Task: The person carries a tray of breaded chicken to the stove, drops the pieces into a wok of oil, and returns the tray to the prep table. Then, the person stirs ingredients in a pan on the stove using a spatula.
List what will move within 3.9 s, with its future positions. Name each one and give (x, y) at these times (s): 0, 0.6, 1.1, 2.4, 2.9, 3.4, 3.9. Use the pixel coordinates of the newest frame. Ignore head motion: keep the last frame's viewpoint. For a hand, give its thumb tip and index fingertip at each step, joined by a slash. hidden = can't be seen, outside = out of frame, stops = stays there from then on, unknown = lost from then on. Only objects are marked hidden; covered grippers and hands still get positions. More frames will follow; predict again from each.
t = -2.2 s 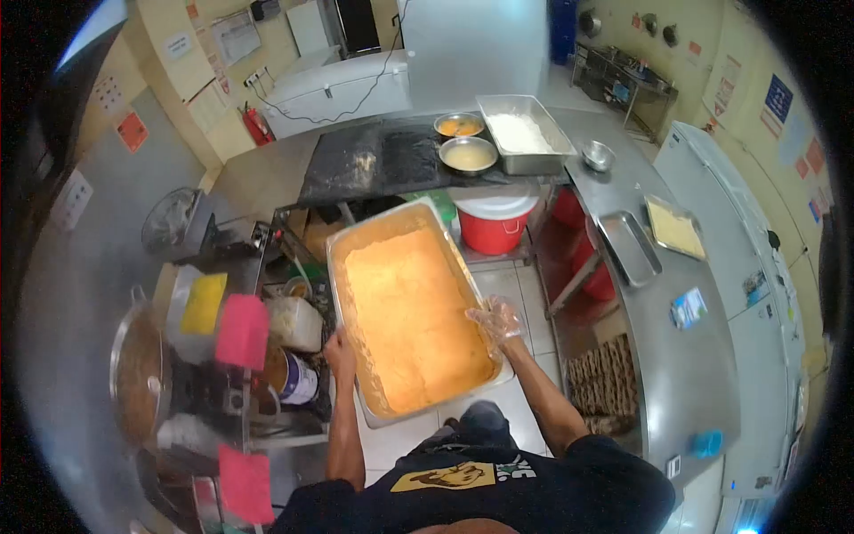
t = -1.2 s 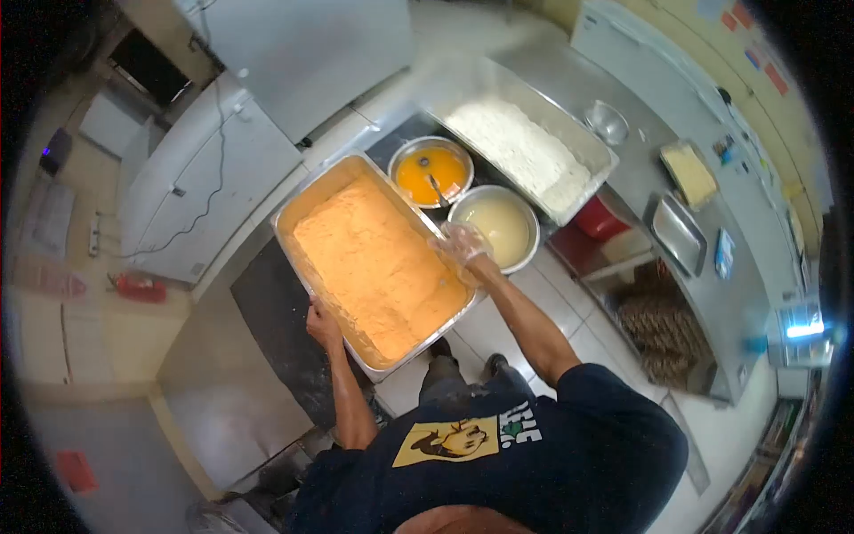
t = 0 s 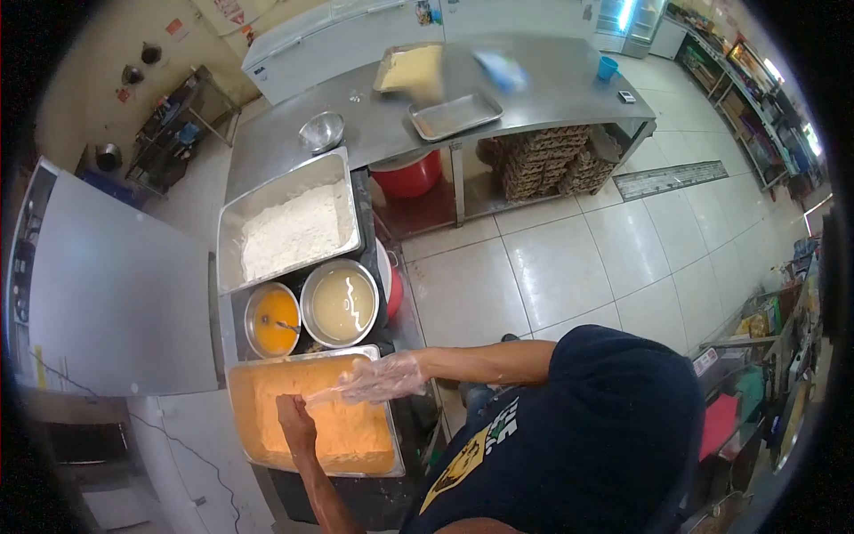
small white digital timer: (626, 96) (626, 96) (626, 96) (765, 168) (796, 193) (779, 195) (796, 243)
left hand: (297, 396)/(298, 404) (276, 432)/(278, 437) (527, 181)/(517, 183) (770, 161)/(767, 170) (800, 190)/(798, 198) (784, 201)/(780, 198) (799, 248)/(794, 244)
right hand: (364, 370)/(343, 388) (544, 233)/(540, 244) (666, 146)/(661, 140) (766, 232)/(765, 232) (769, 262)/(766, 268) (798, 287)/(796, 289) (797, 299)/(797, 304)

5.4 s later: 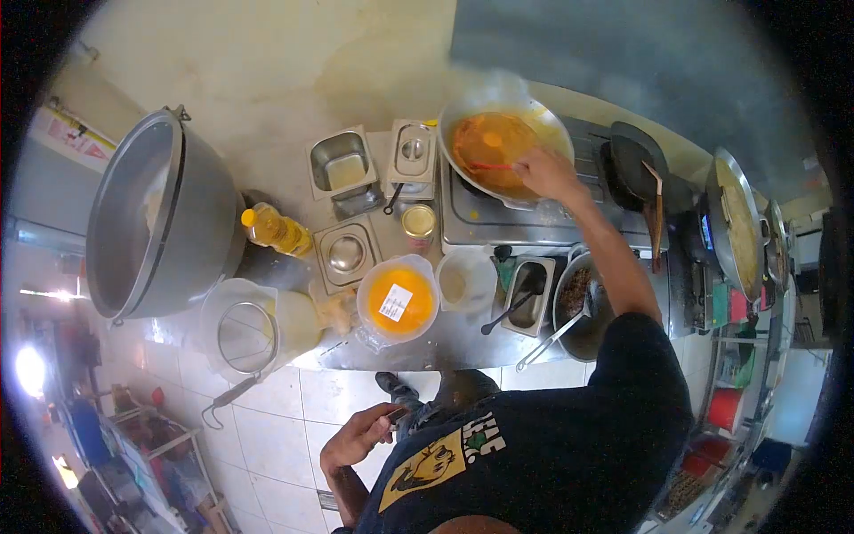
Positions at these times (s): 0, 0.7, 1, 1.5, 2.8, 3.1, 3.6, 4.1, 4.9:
small white digital timer: (395, 415) (377, 429) (369, 431) (367, 433) (371, 449) (368, 449) (366, 454) stops
red spatula: (491, 167) (503, 158) (509, 163) (510, 154) (497, 170) (526, 159) (517, 135) (492, 159) (517, 152)
left hand: (388, 419)/(405, 413) (365, 433)/(386, 425) (357, 437)/(380, 427) (354, 439)/(378, 428) (359, 453)/(380, 441) (355, 453)/(376, 440) (352, 458)/(375, 445) stops
right hand: (518, 163)/(523, 165) (510, 151)/(516, 150) (525, 151)/(530, 149) (521, 160)/(530, 159) (518, 171)/(523, 166) (546, 157)/(550, 155) (537, 142)/(544, 136) (510, 162)/(522, 173) (545, 147)/(544, 140)

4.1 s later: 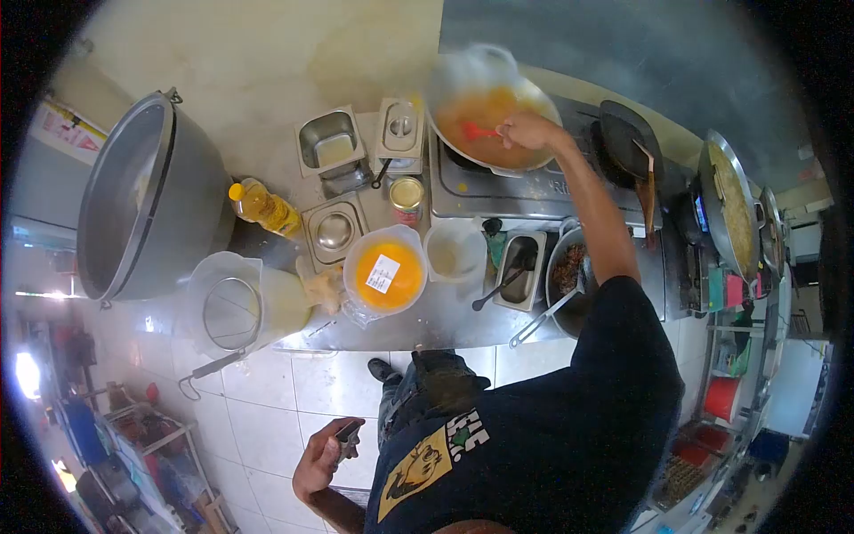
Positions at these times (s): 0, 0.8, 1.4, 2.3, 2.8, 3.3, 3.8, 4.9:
small white digital timer: (347, 433) (348, 435) (350, 432) (342, 428) (347, 432) (349, 436) (344, 440) (435, 443)
red spatula: (480, 132) (505, 126) (487, 89) (521, 150) (508, 112) (536, 109) (492, 126) (523, 148)
left hand: (332, 439)/(358, 425) (332, 441)/(359, 427) (333, 434)/(360, 424) (323, 432)/(354, 421) (331, 437)/(358, 425) (332, 442)/(363, 431) (329, 448)/(361, 427) (447, 401)/(587, 492)
right hand: (497, 132)/(510, 143) (533, 118)/(531, 112) (520, 88)/(511, 82) (543, 139)/(550, 137) (519, 107)/(522, 104) (558, 113)/(556, 108) (511, 124)/(511, 117) (542, 140)/(545, 134)

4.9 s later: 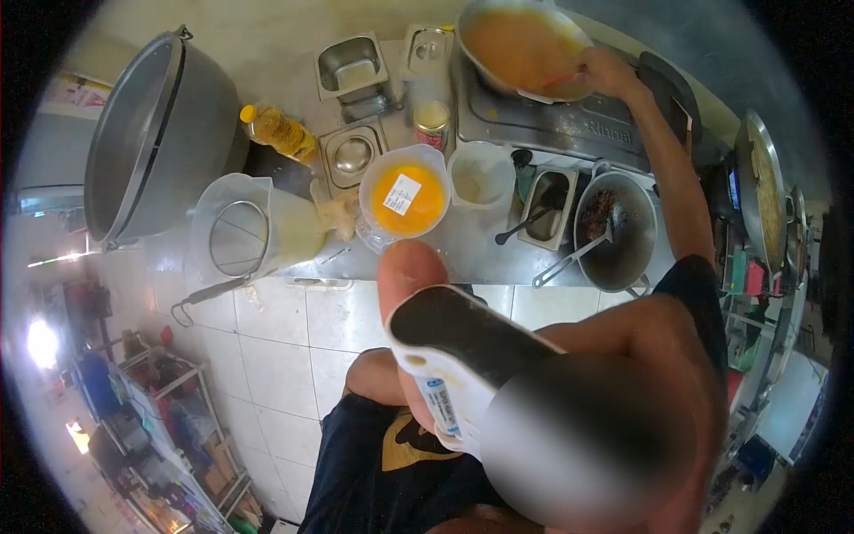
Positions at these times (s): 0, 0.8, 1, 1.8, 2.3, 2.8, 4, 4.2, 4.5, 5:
small white digital timer: (460, 360) (286, 379) (284, 377) (281, 387) (275, 393) (275, 403) (285, 407) (284, 409) (285, 408) (289, 403)
red spatula: (559, 80) (519, 55) (550, 78) (538, 68) (529, 57) (517, 56) (514, 8) (505, 1) (493, 8) (496, 32)
left hand: (488, 279)/(705, 464) (264, 377)/(278, 355) (261, 376)/(279, 354) (249, 385)/(272, 361) (246, 390)/(272, 368) (245, 404)/(268, 380) (252, 409)/(277, 380) (251, 410)/(277, 382) (252, 409)/(279, 380) (253, 404)/(285, 379)
right hand: (579, 75)/(583, 69) (536, 62)/(537, 62) (562, 73)/(562, 72) (551, 65)/(554, 66) (538, 54)/(538, 51) (522, 54)/(525, 50) (537, 3)/outside outside outside (517, 6)/(515, 5)

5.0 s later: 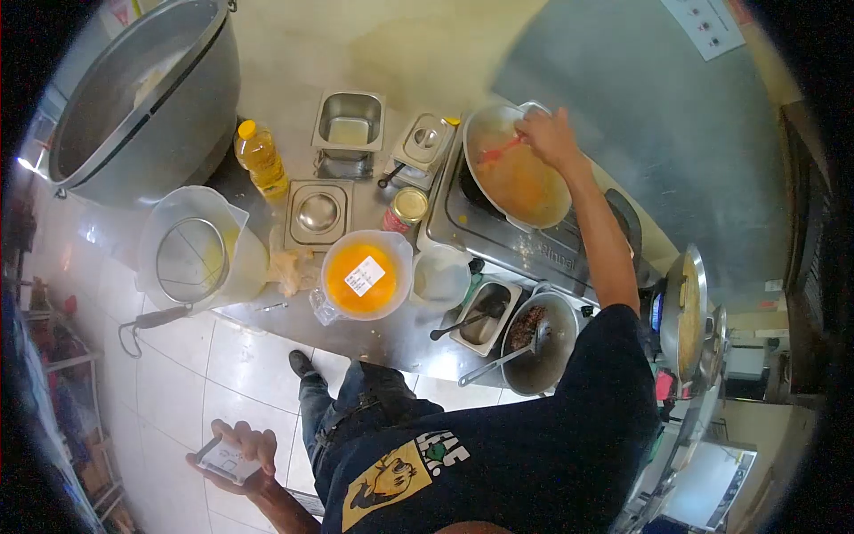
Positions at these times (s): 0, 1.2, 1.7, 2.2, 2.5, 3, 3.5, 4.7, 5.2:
small white digital timer: (228, 461) (225, 472) (239, 461) (252, 453) (255, 457) (252, 456) (255, 461) (243, 461) (250, 473)
red spatula: (502, 150) (499, 130) (544, 141) (552, 155) (556, 169) (559, 202) (570, 204) (499, 175) (523, 166)
left hand: (185, 452)/(228, 436) (183, 461)/(224, 446) (196, 454)/(241, 439) (201, 442)/(254, 427) (205, 447)/(257, 432) (202, 446)/(259, 433) (209, 456)/(262, 438) (194, 449)/(248, 436) (199, 466)/(253, 447)
right hand: (531, 133)/(529, 131) (532, 124)/(532, 124) (568, 128)/(570, 131) (574, 141)/(575, 144) (580, 155)/(582, 157) (577, 184)/(582, 183) (590, 182)/(593, 176) (521, 178)/(519, 181) (542, 175)/(542, 177)

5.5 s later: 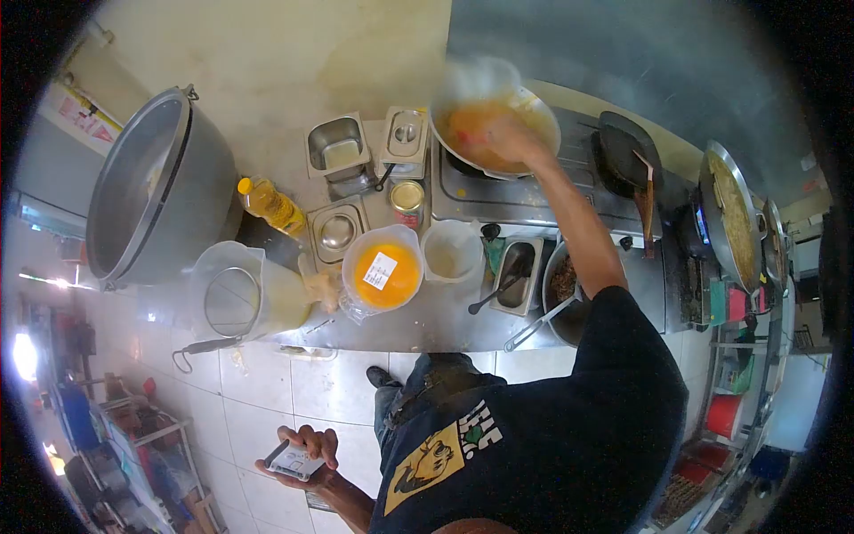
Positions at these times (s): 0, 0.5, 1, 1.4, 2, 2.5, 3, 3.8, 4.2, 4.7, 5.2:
small white digital timer: (294, 462) (297, 475) (297, 479) (295, 475) (293, 464) (288, 464) (286, 467) (290, 473) stops
red spatula: (471, 136) (465, 147) (464, 128) (470, 128) (472, 137) (479, 138) (461, 145) (483, 137) (473, 128) (510, 156) (533, 149)
left hand: (253, 463)/(292, 436) (256, 475)/(293, 452) (259, 479)/(295, 460) (256, 474)/(293, 458) (253, 462)/(293, 445) (250, 462)/(288, 446) (249, 465)/(286, 448) (253, 473)/(286, 454) (254, 471)/(289, 451) (255, 475)/(292, 457) (256, 478)/(293, 459)
right hand: (484, 136)/(490, 137) (480, 145)/(482, 148) (489, 129)/(491, 131) (492, 132)/(493, 135) (491, 134)/(495, 137) (492, 139)/(493, 141) (480, 143)/(486, 147) (497, 132)/(509, 130) (481, 127)/(483, 125) (525, 150)/(523, 146) (538, 148)/(536, 143)

